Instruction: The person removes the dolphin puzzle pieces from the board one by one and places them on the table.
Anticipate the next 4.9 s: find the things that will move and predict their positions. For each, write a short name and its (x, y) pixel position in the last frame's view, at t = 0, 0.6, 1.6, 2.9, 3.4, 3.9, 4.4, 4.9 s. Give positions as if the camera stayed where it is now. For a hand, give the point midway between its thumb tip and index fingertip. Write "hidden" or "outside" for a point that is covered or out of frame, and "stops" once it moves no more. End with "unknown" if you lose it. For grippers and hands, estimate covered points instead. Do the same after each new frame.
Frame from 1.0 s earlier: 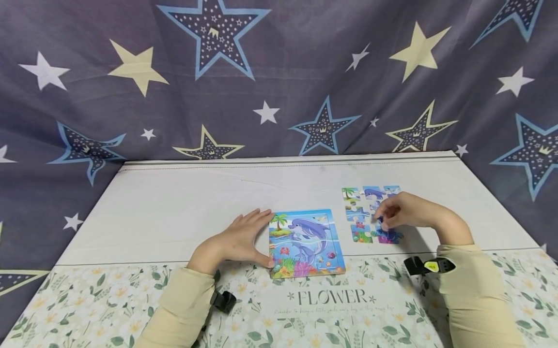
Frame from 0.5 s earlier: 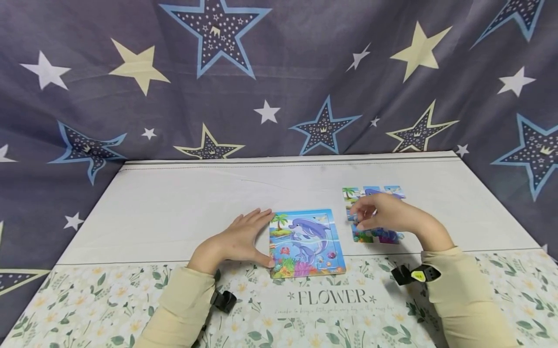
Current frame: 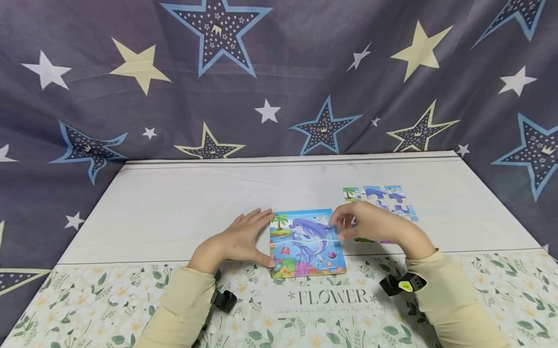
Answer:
blue corner jigsaw puzzle piece: (330, 258) (330, 258) (329, 258) (327, 257) (336, 249) (362, 239) (386, 225) (405, 225)
right hand: (329, 232) (316, 246) (314, 256) (315, 252) (330, 240) (355, 230) (381, 219) (399, 215)

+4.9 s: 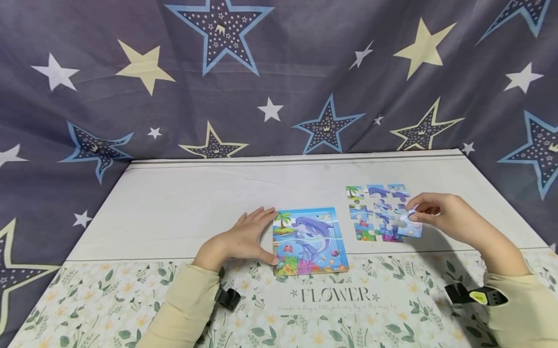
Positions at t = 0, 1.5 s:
blue corner jigsaw puzzle piece: (409, 223) (418, 230)

